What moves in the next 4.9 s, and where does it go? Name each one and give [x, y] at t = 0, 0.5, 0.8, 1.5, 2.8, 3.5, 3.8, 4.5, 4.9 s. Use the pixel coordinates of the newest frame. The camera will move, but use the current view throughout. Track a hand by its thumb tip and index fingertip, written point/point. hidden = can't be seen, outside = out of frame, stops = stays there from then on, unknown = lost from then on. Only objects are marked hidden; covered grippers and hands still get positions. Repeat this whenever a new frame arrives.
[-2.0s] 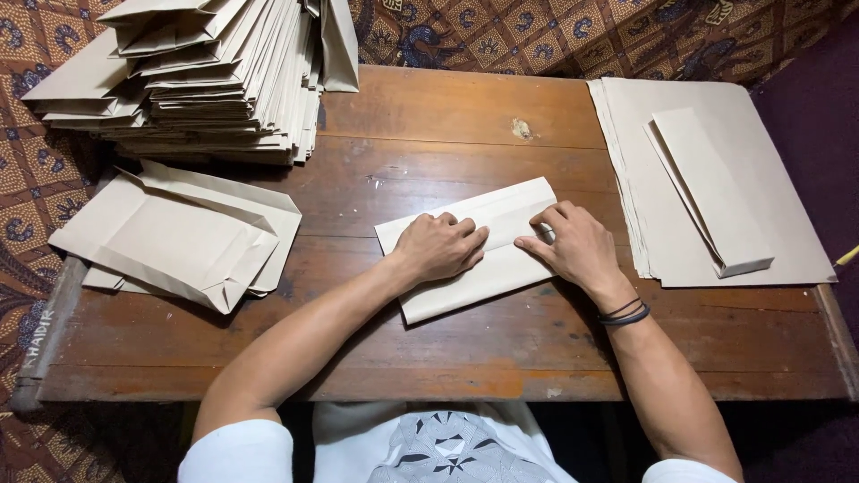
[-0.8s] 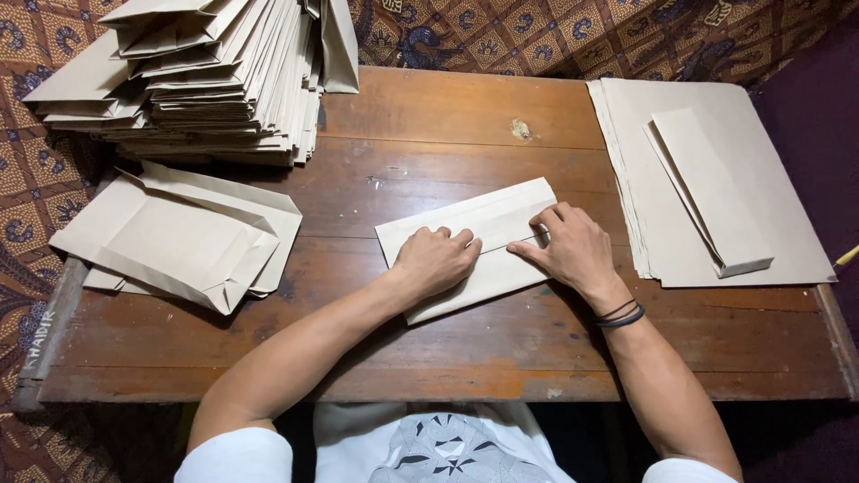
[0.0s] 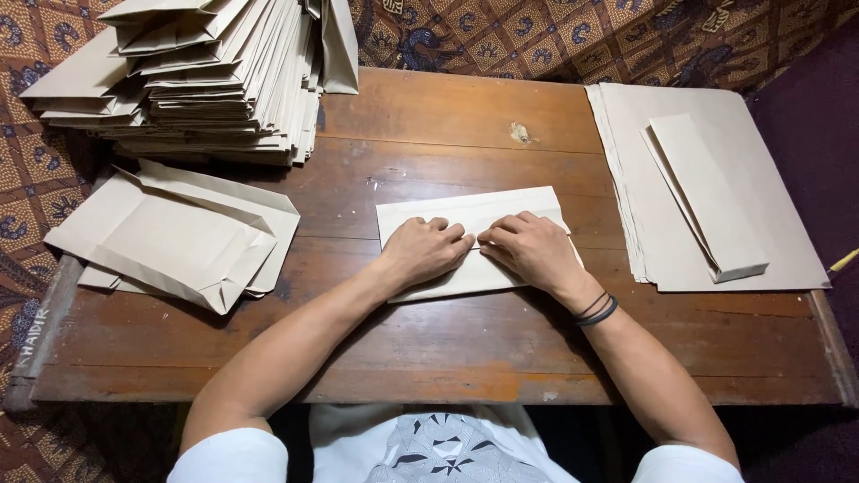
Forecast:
folded beige paper sheet: [476, 244] [477, 241] [477, 242] [477, 241] [473, 233] [472, 225] stops
left hand: [461, 249]/[462, 240] [461, 245]/[460, 233] [450, 234]/[459, 229] [459, 248]/[469, 236] [492, 249]/[503, 240] [483, 228]/[489, 223] [483, 230]/[483, 225] [480, 228]/[476, 221] [479, 229]/[476, 220]
right hand: [485, 247]/[486, 239] [481, 238]/[481, 234] [484, 233]/[481, 231] [515, 241]/[496, 227] [511, 273]/[517, 220] [502, 275]/[499, 238] stops

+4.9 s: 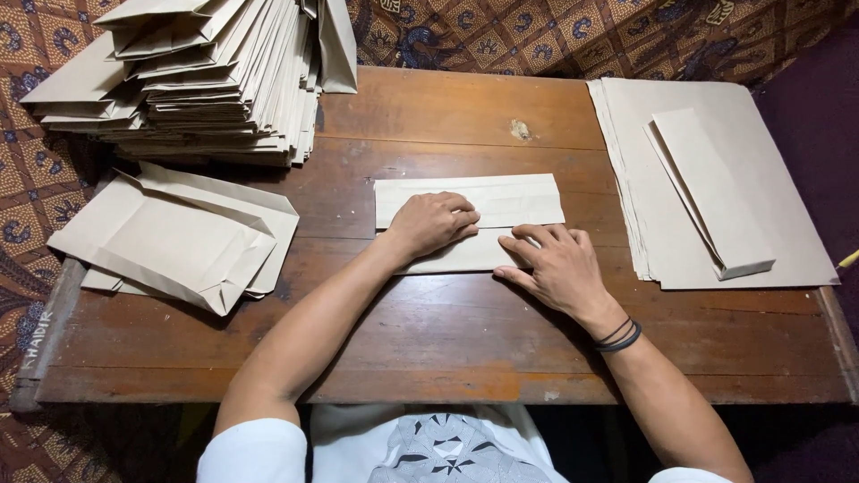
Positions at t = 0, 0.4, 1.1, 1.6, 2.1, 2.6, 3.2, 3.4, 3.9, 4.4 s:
left hand: [478, 229]/[475, 220] [477, 228]/[476, 218] [454, 257]/[453, 218] [426, 227]/[426, 225] [449, 220]/[449, 197] [448, 221]/[447, 193] [451, 219]/[445, 189] [455, 206]/[449, 181] [456, 201]/[445, 173] [455, 201]/[446, 174]
right hand: [498, 272]/[500, 242] [487, 271]/[498, 240] [482, 253]/[493, 221] [484, 243]/[495, 221] [486, 238]/[492, 216] [452, 229]/[457, 199] [465, 203]/[464, 175] [467, 203]/[464, 176] [469, 202]/[463, 175] [467, 199]/[455, 174]

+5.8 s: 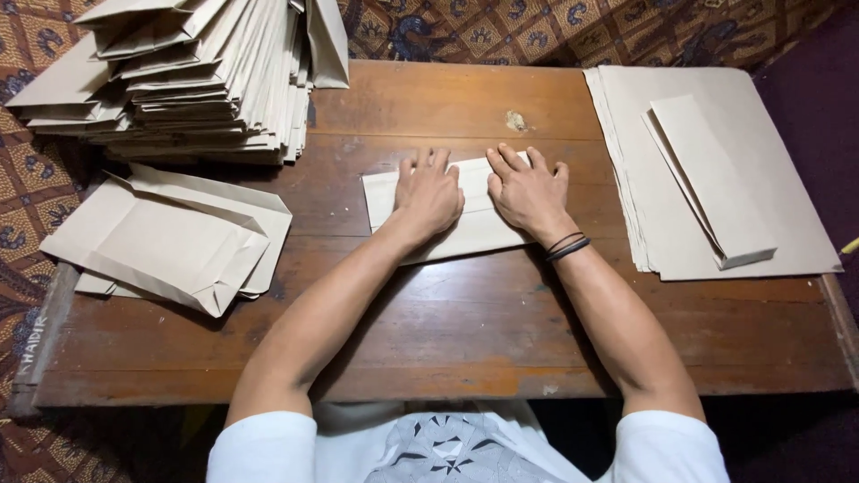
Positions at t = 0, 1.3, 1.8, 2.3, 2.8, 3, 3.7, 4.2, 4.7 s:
left hand: [458, 190]/[454, 173] [465, 198]/[464, 169] [465, 199]/[465, 169] [466, 200]/[470, 172] [465, 200]/[470, 173] [465, 200]/[470, 173] [467, 200]/[472, 173] [466, 195]/[463, 168] [394, 169]/[387, 143]
right hand: [492, 177]/[489, 155] [516, 172]/[516, 152] [528, 173]/[536, 145] [534, 163]/[538, 143] [486, 162]/[487, 132] [503, 159]/[499, 132] [544, 153]/[534, 129] [472, 193]/[476, 169] [471, 194]/[478, 168]

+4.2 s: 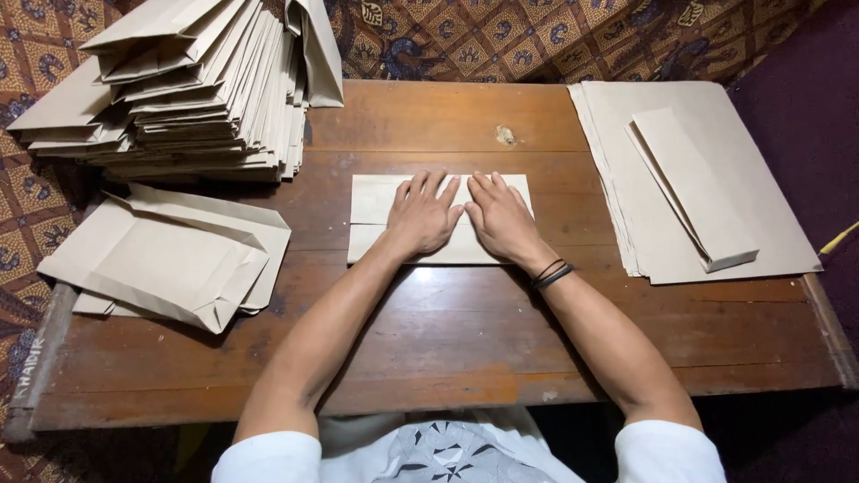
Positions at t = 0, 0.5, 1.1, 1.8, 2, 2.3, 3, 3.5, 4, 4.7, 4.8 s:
folded beige paper sheet: [442, 219] [444, 218] [445, 219] [443, 218] [444, 218] [445, 218] [457, 225] [484, 251] [487, 250] [446, 217] [443, 218]
left hand: [461, 207]/[457, 181] [389, 184]/[382, 158] [452, 226]/[439, 192] [416, 211]/[403, 178] [404, 208]/[387, 174] [394, 199]/[379, 172] [364, 191]/[354, 166] [481, 270]/[469, 231] [417, 246]/[406, 212] [455, 241]/[454, 217] [447, 232]/[451, 214]
right hand: [466, 205]/[469, 182] [465, 206]/[471, 181] [468, 205]/[472, 180] [467, 205]/[471, 179] [469, 206]/[472, 180] [468, 205]/[472, 180] [481, 213]/[483, 186] [510, 238]/[512, 209] [512, 237]/[513, 209] [472, 220]/[467, 205] [463, 242]/[460, 226]

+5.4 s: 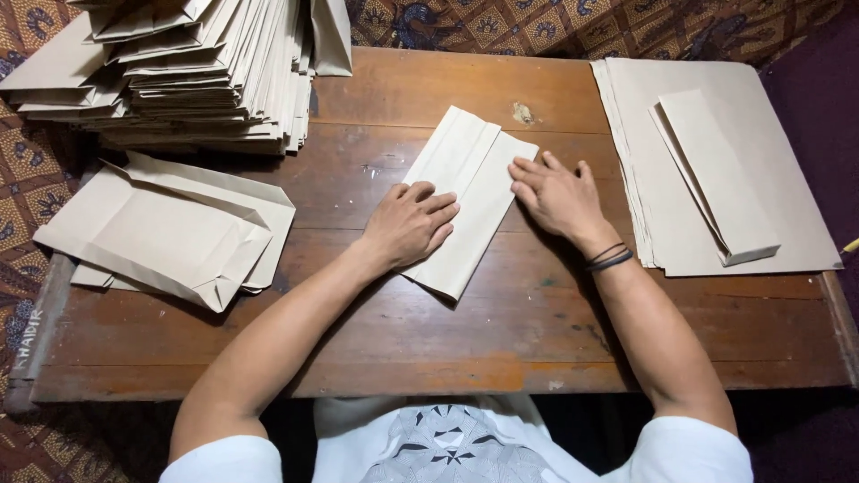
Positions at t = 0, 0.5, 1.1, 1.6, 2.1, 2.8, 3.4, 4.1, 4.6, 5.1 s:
left hand: [451, 226]/[459, 207] [459, 208]/[455, 197] [466, 177]/[473, 161] [461, 178]/[473, 161] [469, 188]/[466, 152] [461, 185]/[460, 149] stops
right hand: [515, 185]/[505, 169] [516, 171]/[525, 155] [508, 174]/[513, 151] [514, 169]/[512, 144] [535, 160]/[523, 141] [508, 193]/[488, 171] [493, 190]/[483, 173] [490, 253]/[482, 240] [484, 259]/[474, 241] [466, 288]/[448, 242]

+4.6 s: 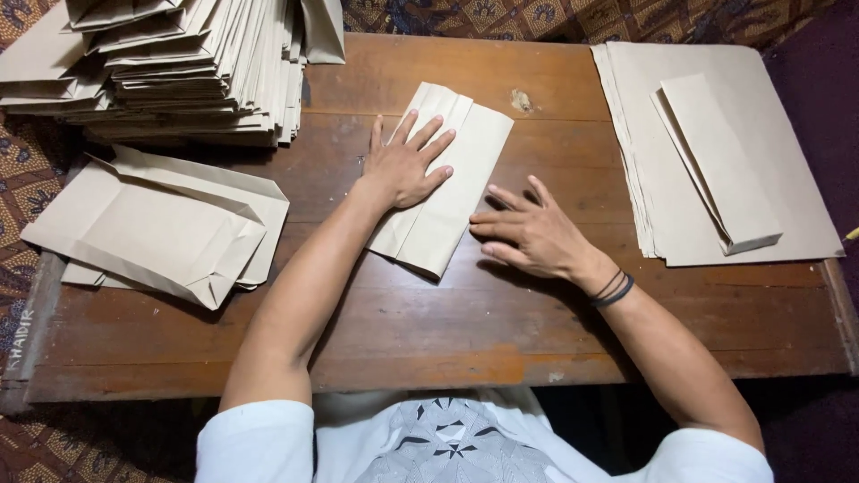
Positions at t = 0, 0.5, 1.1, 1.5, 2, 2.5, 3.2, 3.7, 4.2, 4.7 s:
folded beige paper sheet: [439, 178] [439, 178] [438, 179] [439, 178] [438, 178] [438, 180] [439, 179] [439, 179] [433, 179] [412, 195]
right hand: [482, 249]/[471, 230] [463, 279]/[444, 232] [459, 274]/[439, 228] [452, 300]/[428, 259] [460, 305]/[435, 277] [498, 176]/[491, 165] [476, 232]/[468, 226] [456, 270]/[447, 246] [438, 298]/[416, 275] [459, 288]/[462, 281]

